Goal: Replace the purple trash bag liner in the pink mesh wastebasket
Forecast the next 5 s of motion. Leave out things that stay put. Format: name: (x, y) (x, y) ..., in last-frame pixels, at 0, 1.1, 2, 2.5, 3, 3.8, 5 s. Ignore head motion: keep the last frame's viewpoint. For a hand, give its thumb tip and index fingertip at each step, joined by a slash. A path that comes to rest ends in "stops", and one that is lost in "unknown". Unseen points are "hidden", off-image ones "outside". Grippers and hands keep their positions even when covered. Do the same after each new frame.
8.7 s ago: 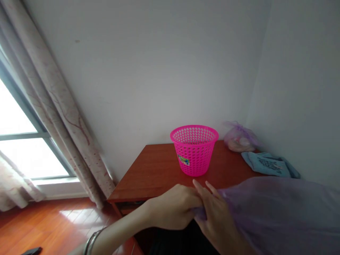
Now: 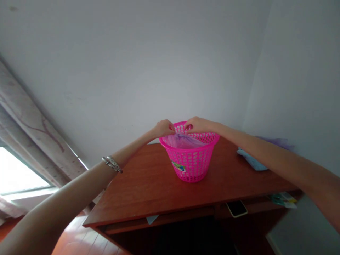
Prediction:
purple bag filled with trash: (186, 143) (190, 144) (188, 142) (188, 140) (188, 140) (188, 138) (188, 135)
left hand: (174, 132)/(174, 133) (184, 135)/(183, 137) unknown
right hand: (188, 132)/(187, 132) (188, 133)/(186, 134) (187, 133)/(188, 132) (188, 129)/(186, 130) (188, 126)/(187, 128) (194, 125)/(191, 123) (201, 113)/(202, 109)

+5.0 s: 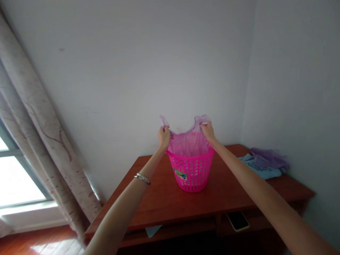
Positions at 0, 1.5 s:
left hand: (166, 127)/(169, 128) (159, 164)/(160, 166)
right hand: (200, 126)/(201, 122) (233, 159)/(229, 157)

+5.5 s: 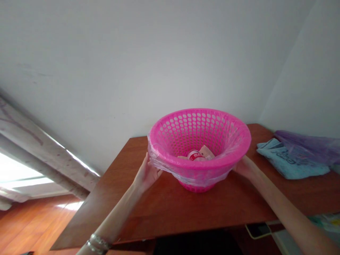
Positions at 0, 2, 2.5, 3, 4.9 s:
purple bag filled with trash: (198, 154) hidden (199, 158) (198, 157) (201, 164)

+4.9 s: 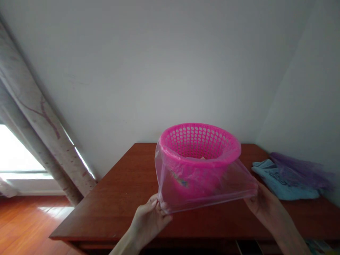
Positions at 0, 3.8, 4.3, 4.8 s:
purple bag filled with trash: (199, 169) (198, 148) (197, 143) (200, 130)
left hand: (160, 203)/(158, 200) (165, 132)/(172, 129) (161, 128)/(172, 113) (159, 107)/(157, 107)
right hand: (251, 184)/(250, 178) (224, 133)/(225, 134) (231, 124)/(225, 118) (262, 112)/(255, 109)

